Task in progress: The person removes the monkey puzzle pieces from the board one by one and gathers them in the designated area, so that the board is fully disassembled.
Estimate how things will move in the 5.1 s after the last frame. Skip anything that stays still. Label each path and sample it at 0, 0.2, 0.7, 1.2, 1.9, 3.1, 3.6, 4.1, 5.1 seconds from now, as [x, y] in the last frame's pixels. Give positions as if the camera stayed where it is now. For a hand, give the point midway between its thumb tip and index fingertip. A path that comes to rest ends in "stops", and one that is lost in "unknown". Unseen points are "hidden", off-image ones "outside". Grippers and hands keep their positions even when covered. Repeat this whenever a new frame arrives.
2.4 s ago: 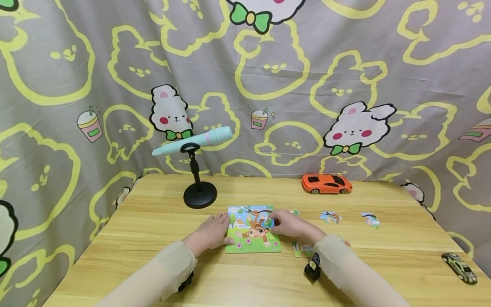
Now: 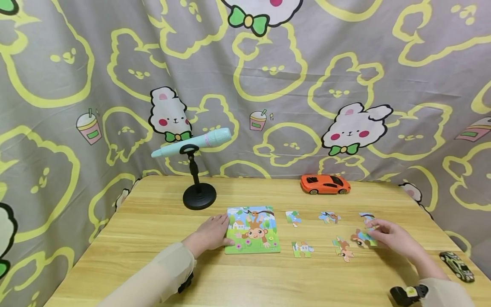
blue-green puzzle piece with monkey ear: [364, 239] [377, 244] [384, 248] stops
right hand: [369, 233] [381, 240] [389, 243] [386, 240] [322, 230] [243, 238] [237, 241] [236, 241] [238, 233]

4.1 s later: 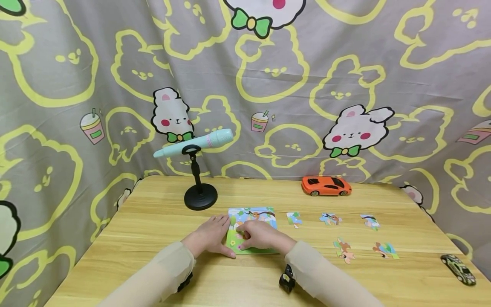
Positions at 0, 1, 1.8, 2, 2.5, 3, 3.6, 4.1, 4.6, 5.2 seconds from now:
green corner puzzle piece with flowers: [236, 244] [238, 242] [265, 246] [274, 249] [303, 280] [313, 297] stops
right hand: [237, 241] [239, 234] [272, 242] [280, 247] [310, 275] [321, 294] [316, 285] [290, 249] [266, 238] [259, 243]

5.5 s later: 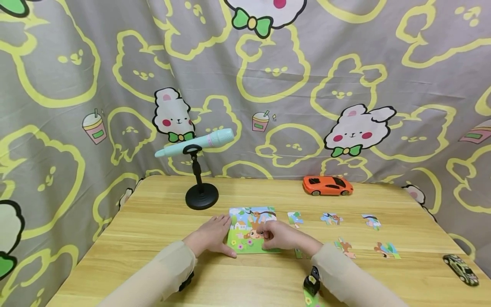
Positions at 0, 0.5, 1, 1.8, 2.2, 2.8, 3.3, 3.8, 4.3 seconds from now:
green puzzle piece with monkey chin: [255, 244] [255, 243] [254, 242] [257, 239] [273, 236] [331, 264] [358, 291] [366, 300] [366, 300]
right hand: [260, 244] [260, 244] [259, 241] [263, 234] [281, 233] [338, 258] [366, 281] [373, 291] [361, 277]

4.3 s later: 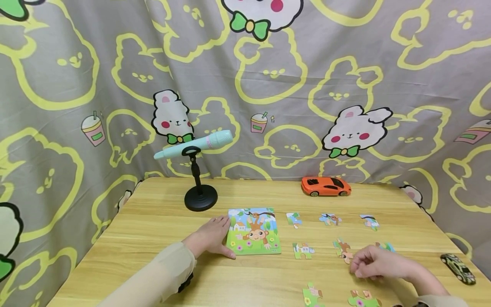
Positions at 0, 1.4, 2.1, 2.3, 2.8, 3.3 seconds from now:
right hand: [359, 276] [270, 238] [267, 241] [267, 241] [268, 240] [270, 234]

